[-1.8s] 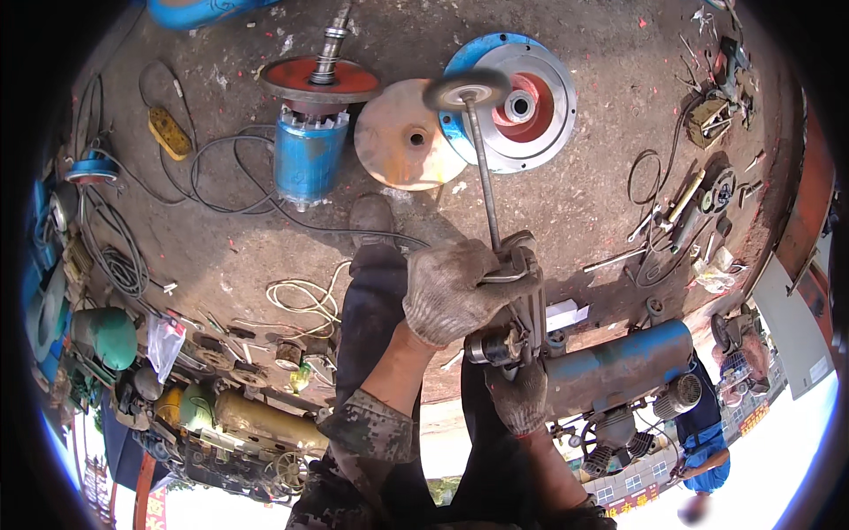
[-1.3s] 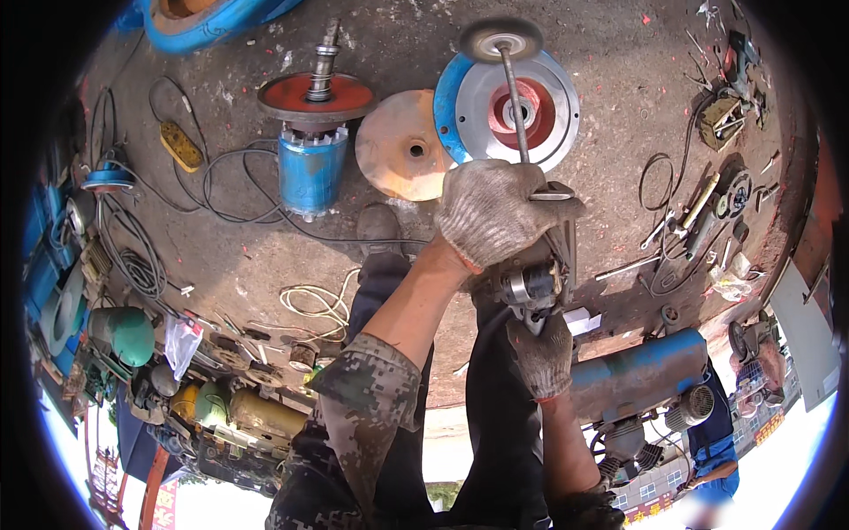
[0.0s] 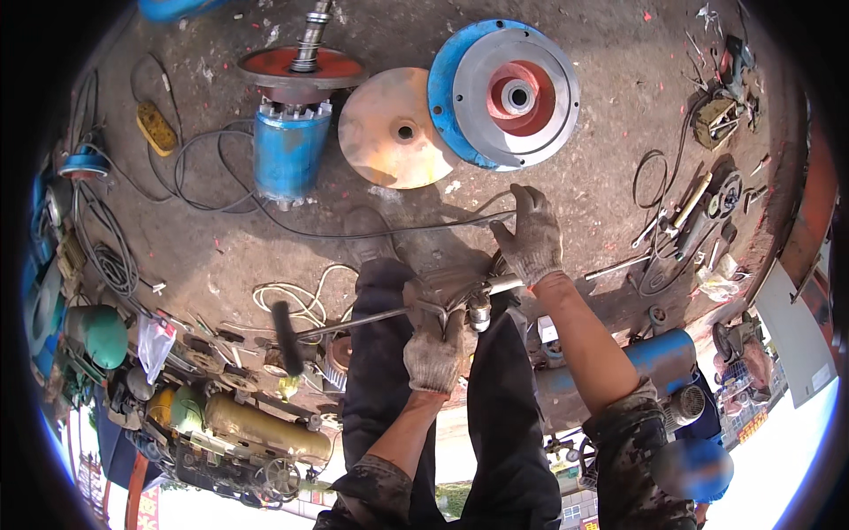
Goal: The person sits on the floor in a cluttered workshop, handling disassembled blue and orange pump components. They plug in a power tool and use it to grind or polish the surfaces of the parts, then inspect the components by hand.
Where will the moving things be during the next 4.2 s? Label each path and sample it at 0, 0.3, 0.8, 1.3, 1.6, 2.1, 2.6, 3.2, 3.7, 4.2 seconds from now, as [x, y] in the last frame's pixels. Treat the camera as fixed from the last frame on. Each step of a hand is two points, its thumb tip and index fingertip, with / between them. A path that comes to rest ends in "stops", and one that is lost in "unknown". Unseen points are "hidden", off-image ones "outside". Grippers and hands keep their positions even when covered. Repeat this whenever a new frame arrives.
electric drill with wire wheel: [444, 297] [425, 283] [414, 286] [418, 287] [425, 284] [426, 281] [422, 283] [422, 292] [418, 297] [427, 310]
blue flanged pump cover with red center: [507, 95] [510, 91] [511, 90] [570, 103] [589, 129] [574, 138] [508, 126] [447, 128] [477, 116] [464, 111]
left hand: [460, 329]/[457, 309] [439, 322]/[443, 302] [441, 315]/[440, 307] [446, 312]/[444, 305] [455, 315]/[456, 303] [455, 312]/[456, 303] [458, 308]/[455, 300] [455, 308]/[453, 303] [449, 309]/[447, 301] [441, 345]/[436, 327]
right hand: [498, 223]/[515, 185] [481, 156]/[507, 124] [506, 145]/[514, 121] [622, 90]/[606, 84] [631, 151]/[632, 118] [635, 148]/[619, 134] [546, 136]/[540, 124] [446, 126]/[469, 109] [458, 101]/[491, 87] [486, 290]/[489, 267]

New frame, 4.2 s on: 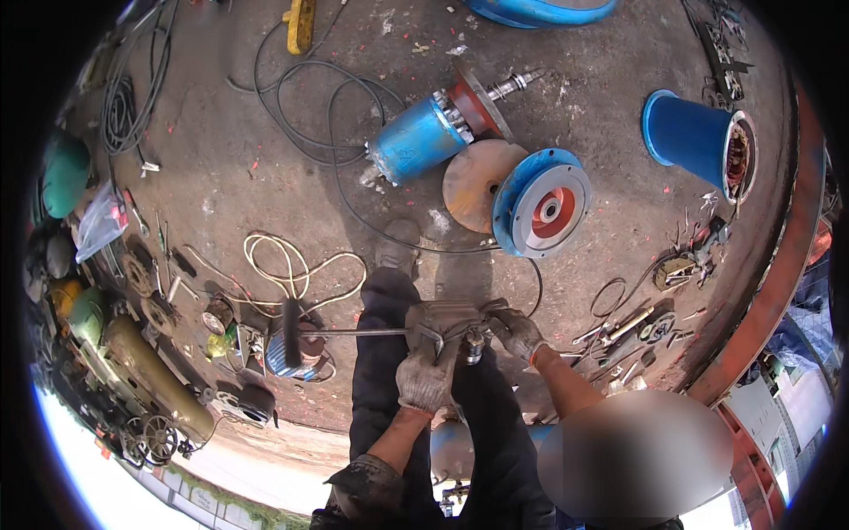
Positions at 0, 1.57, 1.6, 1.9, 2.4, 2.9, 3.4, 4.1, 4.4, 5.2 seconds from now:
electric drill with wire wheel: [438, 325] [194, 429] [188, 419] [107, 307] [124, 138] [136, 131] [136, 117] [139, 127] [137, 134] [140, 172]
round red motor end cover with bearing: outside outside outside outside outside outside outside [190, 32] [185, 27] [185, 27]
black power cord with yellow plug: [325, 119] [248, 115] [260, 107] [328, 78] [332, 96] [299, 94] [316, 94] stops
left hand: [451, 354]/[454, 338] [177, 450]/[186, 445] [172, 441]/[181, 436] [99, 326]/[112, 338] [113, 174]/[118, 157] [126, 154]/[130, 140] [125, 139]/[131, 122] [129, 145]/[131, 141] [127, 159]/[132, 149] [125, 167]/[124, 159]
right hand: [487, 327]/[490, 311] [125, 224]/[120, 179] [143, 203]/[142, 158] [249, 90]/[255, 74] [249, 76]/[258, 63] [259, 29]/[269, 38] outside [196, 21]/[200, 9] [190, 93]/[196, 74] [124, 220]/[149, 199]

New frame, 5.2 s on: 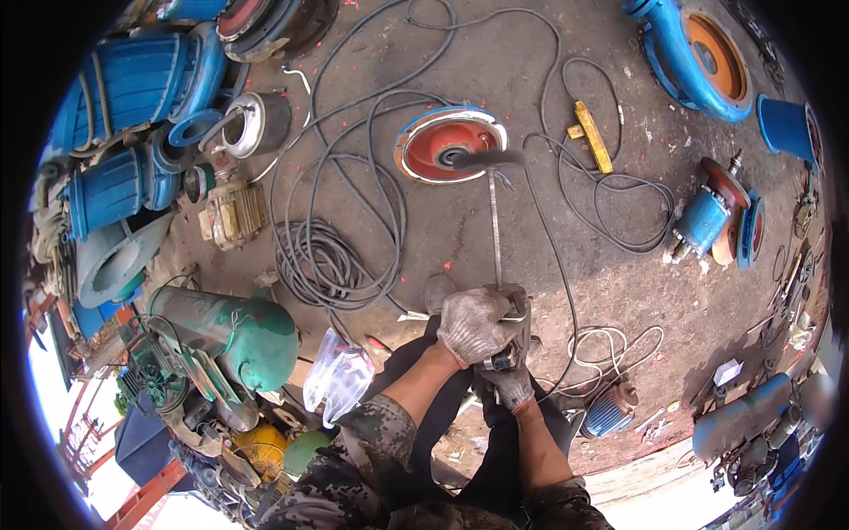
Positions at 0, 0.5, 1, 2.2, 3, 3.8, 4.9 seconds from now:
electric drill with wire wheel: [504, 318] [506, 285] [499, 250] [490, 250] [519, 241] [529, 241] [531, 242]
left hand: [512, 320]/[504, 312] [504, 275]/[512, 261] [506, 241]/[502, 221] [470, 241]/[482, 233] [491, 227]/[501, 210] [514, 218]/[513, 213] [540, 210]/[534, 203]
right hand: [477, 370]/[494, 339] [481, 333]/[486, 324] [492, 293]/[494, 288] [505, 283]/[516, 268] [565, 280]/[576, 261] [551, 278]/[559, 250] [528, 289]/[532, 271]

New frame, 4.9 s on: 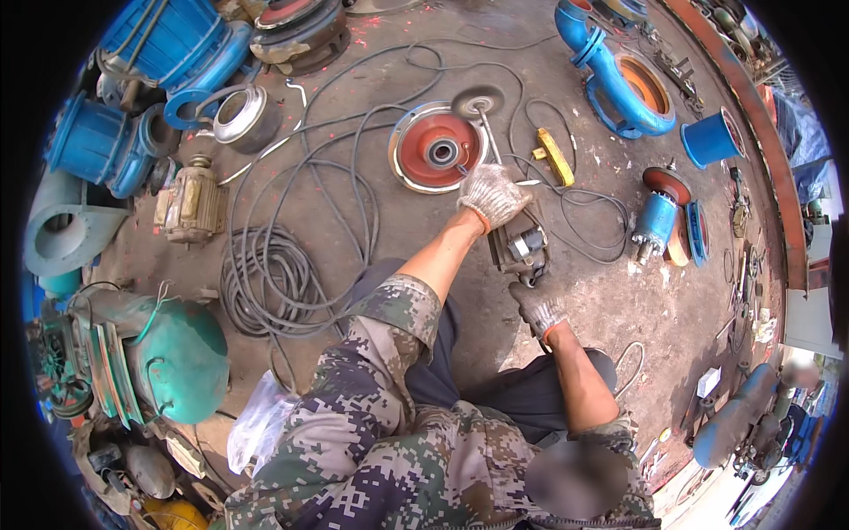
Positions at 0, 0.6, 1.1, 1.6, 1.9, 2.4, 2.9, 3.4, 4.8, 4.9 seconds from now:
electric drill with wire wheel: [515, 232] [491, 259] [453, 264] [457, 272] [454, 284] [464, 284] [454, 279] [482, 281] [500, 256] [491, 243]
round red motor end cover with bearing: [439, 148] [439, 148] [430, 150] [402, 159] [420, 159] [435, 169] stops
left hand: [524, 191]/[516, 191] [493, 228]/[486, 217] [456, 250]/[444, 257] [467, 258]/[453, 263] [469, 263]/[451, 271] [470, 271]/[455, 273] [459, 261]/[446, 264] [491, 259]/[480, 262] [506, 215]/[526, 212] [494, 197]/[506, 192]
right hand: [514, 287]/[515, 273] [509, 298]/[509, 280] [465, 121]/[481, 102] [414, 151]/[401, 113] [440, 171]/[452, 163] [430, 146]/[421, 127] [495, 239]/[506, 224] [541, 306]/[530, 289] [484, 322]/[478, 302] [476, 309]/[471, 292]

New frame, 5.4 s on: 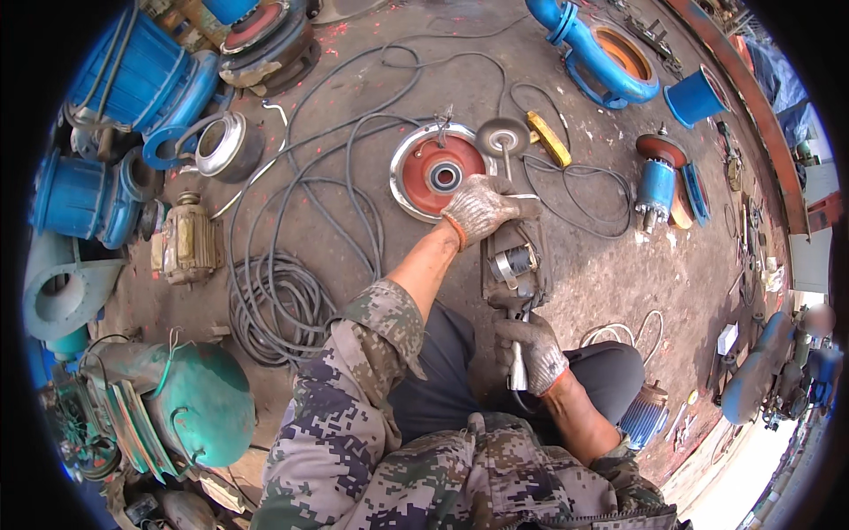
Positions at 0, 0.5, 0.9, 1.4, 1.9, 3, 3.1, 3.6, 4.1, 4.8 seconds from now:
electric drill with wire wheel: [513, 254] [482, 241] [477, 247] [494, 246] [491, 247] [474, 243] [470, 243] [482, 243] [531, 234] [428, 261]
left hand: [504, 212]/[530, 209] [475, 199]/[489, 187] [463, 208]/[473, 202] [471, 212]/[473, 200] [487, 204]/[488, 195] [457, 232]/[460, 216] [451, 240]/[453, 225] [412, 249]/[407, 245] [506, 213]/[519, 202] [417, 260]/[418, 266]
right hand: [500, 324]/[498, 304] [485, 311]/[484, 301] [503, 311]/[506, 310] [535, 302]/[534, 293] [494, 297]/[496, 291] [492, 316]/[482, 300] [491, 317]/[480, 301] [496, 310]/[488, 297] [531, 299]/[540, 305] [533, 161]/[543, 161]

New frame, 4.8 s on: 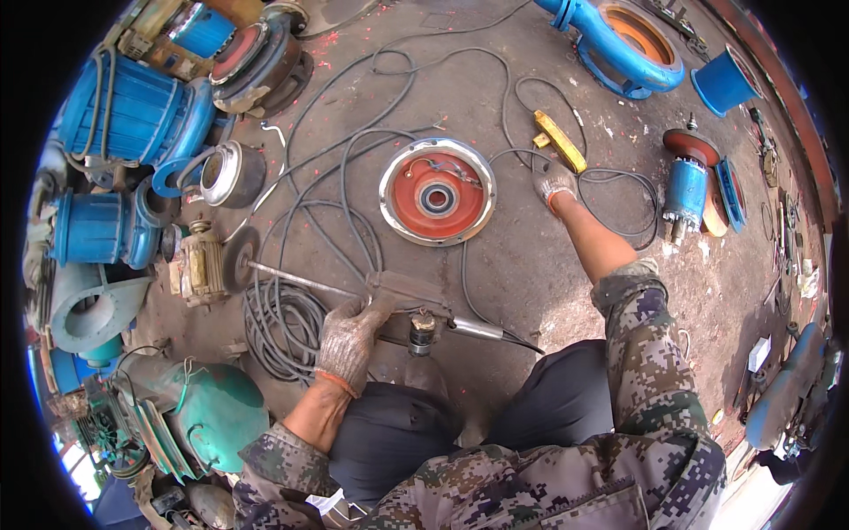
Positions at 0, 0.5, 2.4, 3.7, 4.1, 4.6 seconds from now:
electric drill with wire wheel: [405, 302] [370, 332] [294, 216] [297, 234] stops
black power cord with yellow plug: [610, 203] [610, 203] [610, 203] [610, 203] [597, 250] [550, 331]
left hand: [386, 307]/[393, 309] [374, 348]/[381, 328] [295, 194]/[290, 191] [406, 303]/[399, 282] [412, 403]/[413, 391] [452, 357]/[455, 343]
right hand: [535, 169]/[547, 167] [518, 154]/[531, 154] [566, 384]/[570, 381] [575, 262]/[597, 223] [582, 272]/[597, 240] [513, 361]/[514, 343]

